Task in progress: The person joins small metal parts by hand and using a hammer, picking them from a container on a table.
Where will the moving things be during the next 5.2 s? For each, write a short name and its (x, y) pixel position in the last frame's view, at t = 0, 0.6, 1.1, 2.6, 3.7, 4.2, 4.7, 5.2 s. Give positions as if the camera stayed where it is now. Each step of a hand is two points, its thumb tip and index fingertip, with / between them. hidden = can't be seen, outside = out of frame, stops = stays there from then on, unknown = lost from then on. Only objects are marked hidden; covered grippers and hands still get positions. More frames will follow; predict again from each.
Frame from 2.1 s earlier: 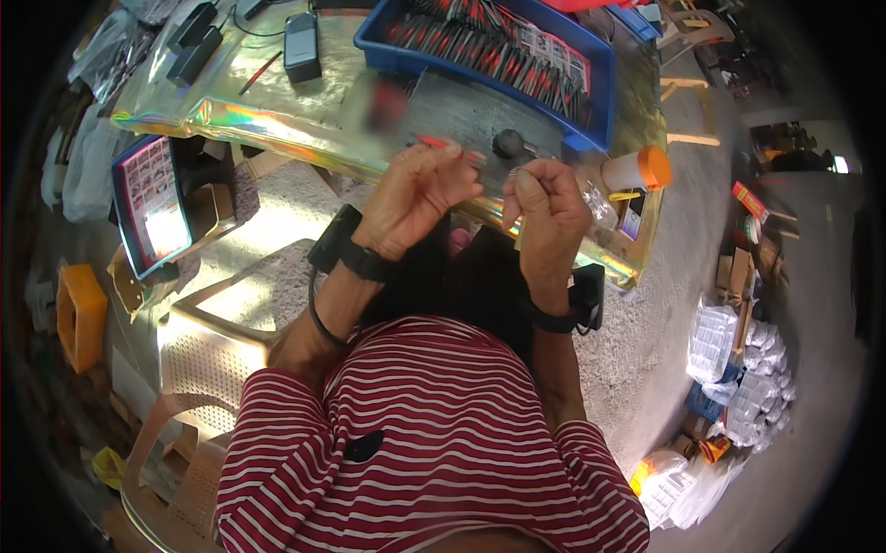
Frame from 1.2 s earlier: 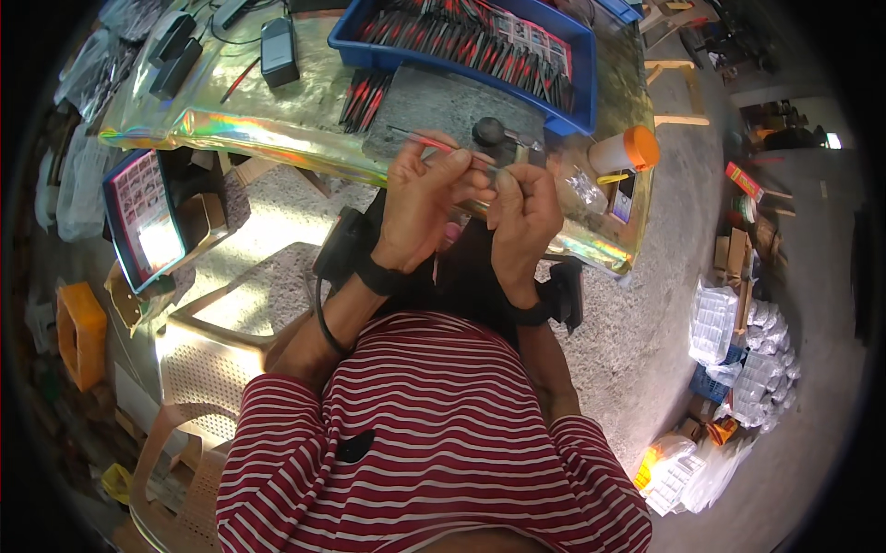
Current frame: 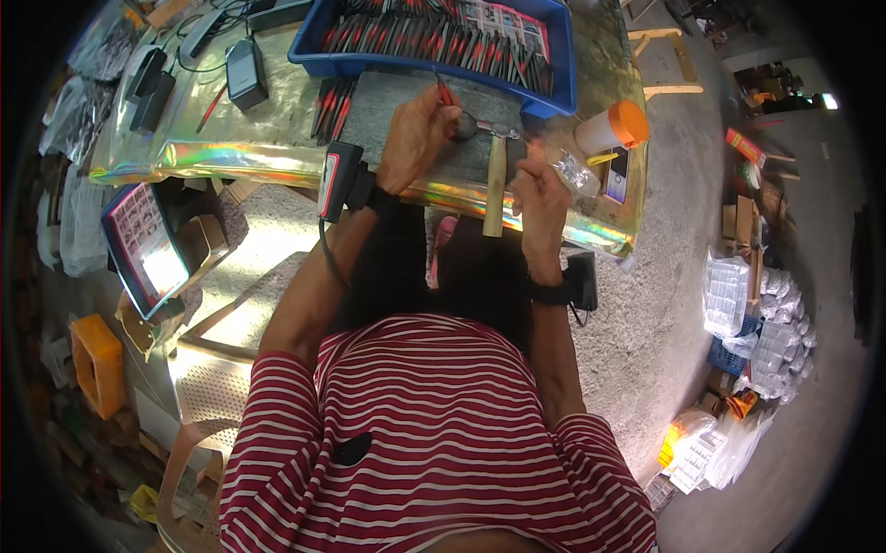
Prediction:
wooden-handled hammer: (496, 173) (496, 171) (523, 153) (536, 138) (487, 168) stops
red and black tweezers: (446, 95) (450, 96) (466, 105) (483, 108) (460, 123) stops
left hand: (456, 109)/(456, 110) (459, 112)/(458, 110) (464, 117)/(466, 116) (465, 131)/(473, 120) (451, 128)/(458, 123) stops
right hand: (521, 172)/(516, 165) (493, 190)/(479, 196) (533, 175)/(519, 196) (548, 177)/(565, 168) (492, 171)/(471, 195) (488, 177)/(462, 199) (481, 185)/(457, 205) (481, 187)/(455, 207)

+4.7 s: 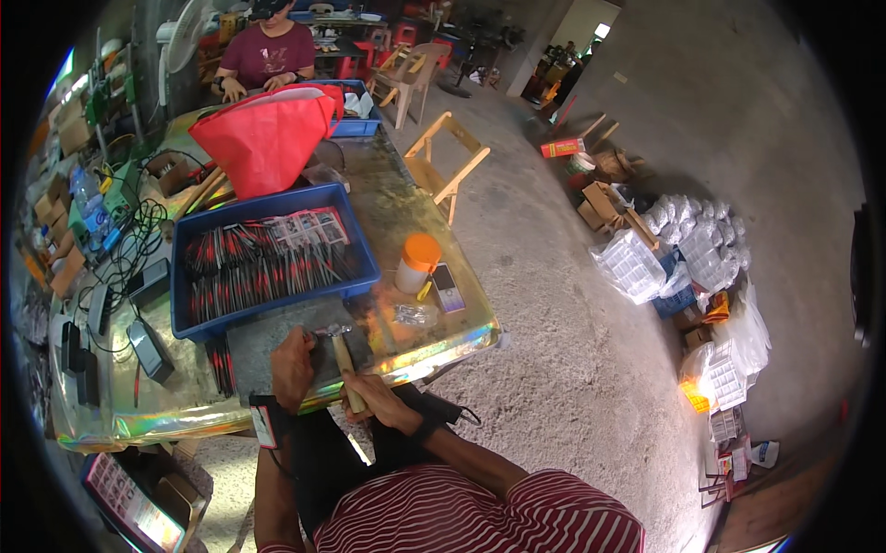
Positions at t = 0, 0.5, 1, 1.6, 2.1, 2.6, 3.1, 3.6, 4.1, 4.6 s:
red and black tweezers: (312, 341) (311, 341) (311, 341) (312, 335) (266, 265) (275, 261) (279, 265) hidden hidden hidden
left hand: (307, 344)/(306, 342) (308, 345)/(306, 342) (308, 345)/(305, 343) (307, 340)/(308, 335) (270, 270)/(266, 270) (280, 272)/(272, 265) (284, 273)/(272, 266) (240, 312)/(231, 301) (210, 381)/(204, 374) (213, 362)/(205, 363)
right hand: (348, 372)/(344, 394) (350, 373)/(344, 396) (349, 374)/(344, 397) (353, 371)/(350, 390) (363, 380)/(357, 393) (414, 336)/(409, 338) (406, 320)/(404, 319) (403, 322)/(399, 315) (410, 317)/(407, 311) (399, 309)/(409, 304)

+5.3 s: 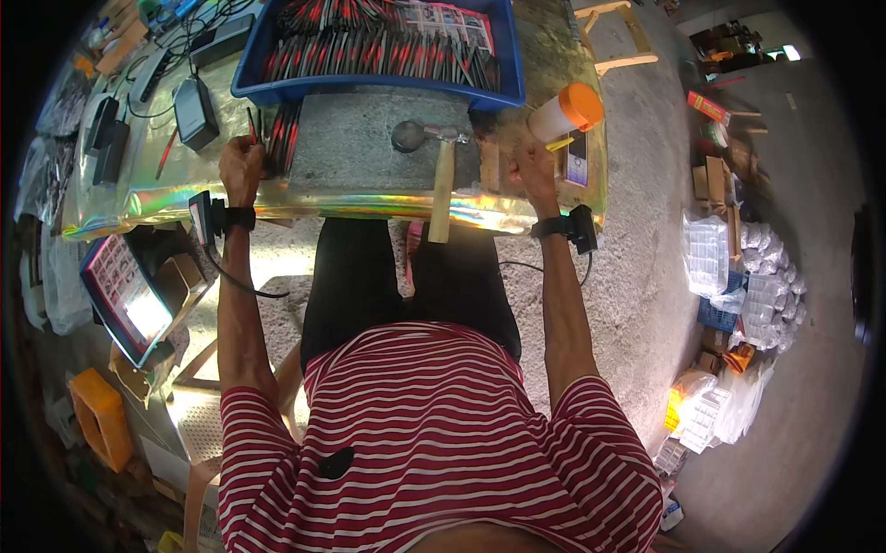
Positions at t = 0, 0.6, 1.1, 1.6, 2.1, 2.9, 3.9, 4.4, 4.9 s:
red and black tweezers: (253, 134) (241, 142) (231, 157) (309, 147) (363, 150) (389, 151) (394, 159) (392, 161) (364, 154)
left hand: (258, 146)/(253, 140) (249, 145)/(245, 144) (237, 153)/(233, 155) (321, 148)/(334, 142) (375, 150)/(385, 151) (405, 159)/(410, 157) (401, 154)/(423, 159) (398, 158)/(423, 158) (396, 163)/(391, 155)
right hand: (517, 148)/(518, 154) (513, 154)/(515, 157) (507, 157)/(512, 155) (514, 151)/(517, 158) (507, 155)/(511, 156) (508, 157)/(512, 152) (454, 168)/(453, 164) (451, 170)/(451, 165) (431, 171)/(427, 173)

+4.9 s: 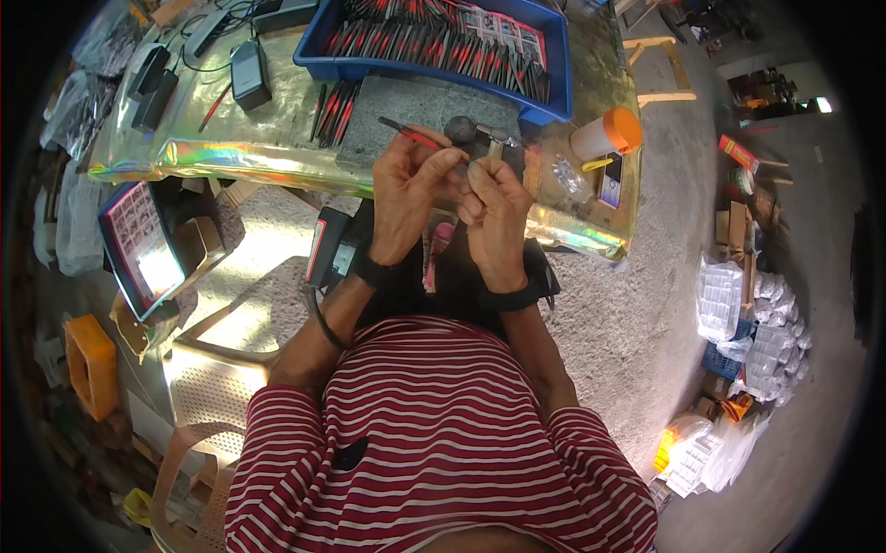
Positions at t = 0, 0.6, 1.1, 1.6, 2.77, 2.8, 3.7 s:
wooden-handled hammer: (494, 152) (494, 152) (489, 176) (489, 175) (569, 108) (594, 97) (567, 131)
red and black tweezers: (421, 138) (445, 102) (450, 100) (459, 104) (474, 119) stops
left hand: (452, 151)/(447, 143) (456, 117)/(454, 114) (460, 114)/(458, 111) (460, 121)/(457, 112) (459, 131)/(468, 124) (459, 131)/(467, 124) (468, 132)/(469, 124)
right hand: (481, 165)/(476, 167) (495, 167)/(488, 152) (488, 193)/(477, 206) (487, 187)/(470, 197) (583, 159)/(593, 153) (597, 156)/(605, 148) (565, 170)/(561, 172)

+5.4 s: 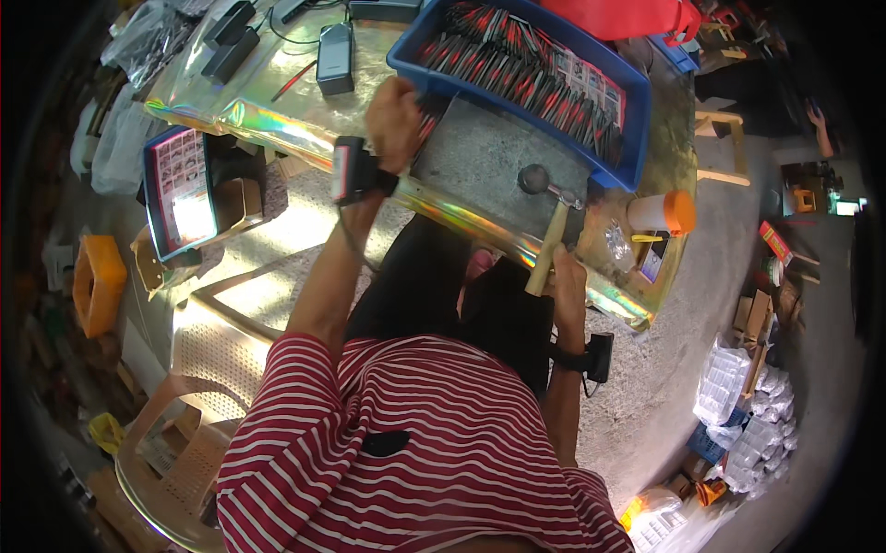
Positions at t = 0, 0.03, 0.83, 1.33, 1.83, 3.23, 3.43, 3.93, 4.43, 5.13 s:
red and black tweezers: hidden hidden (381, 103) (366, 110) (360, 114) stops
left hand: (415, 93)/(411, 89) (403, 97)/(399, 96) (380, 113)/(373, 101) (371, 121)/(368, 114) stops
right hand: (561, 248)/(543, 259) (562, 249)/(545, 258) (603, 242)/(601, 241) (604, 234)/(605, 231) (623, 260)/(635, 266) (631, 252)/(627, 255) (629, 259)/(638, 261) (612, 249)/(614, 242) (598, 232)/(602, 226) (600, 229)/(599, 228)

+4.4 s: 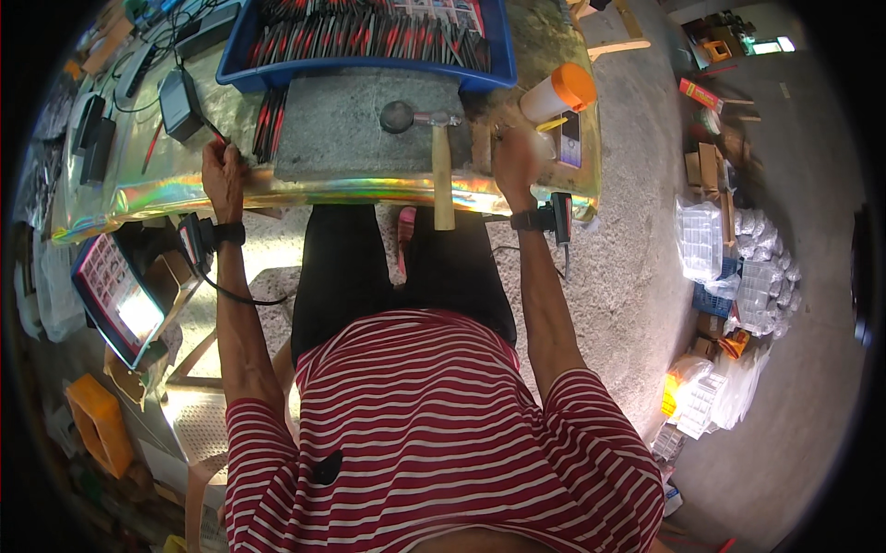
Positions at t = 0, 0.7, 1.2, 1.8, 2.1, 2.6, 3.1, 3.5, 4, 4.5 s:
red and black tweezers: (223, 140) (219, 142) (199, 148) (339, 142) (359, 133) (367, 141) (341, 137) (354, 110) (376, 89) (379, 88)
left hand: (231, 143)/(228, 144) (228, 144)/(227, 145) (204, 146)/(206, 147) (342, 137)/(342, 137) (372, 135)/(381, 126) (372, 136)/(397, 138) (385, 149)/(380, 140) (381, 123)/(377, 115) (391, 103)/(387, 101) (390, 106)/(387, 96)
right hand: (501, 143)/(503, 134) (501, 138)/(500, 137) (508, 140)/(506, 140) (493, 142)/(489, 142) (435, 148)/(430, 150) (426, 150)/(424, 152) (417, 154)/(415, 156) (416, 144)/(402, 135) (451, 151)/(442, 138) (454, 175)/(440, 184)

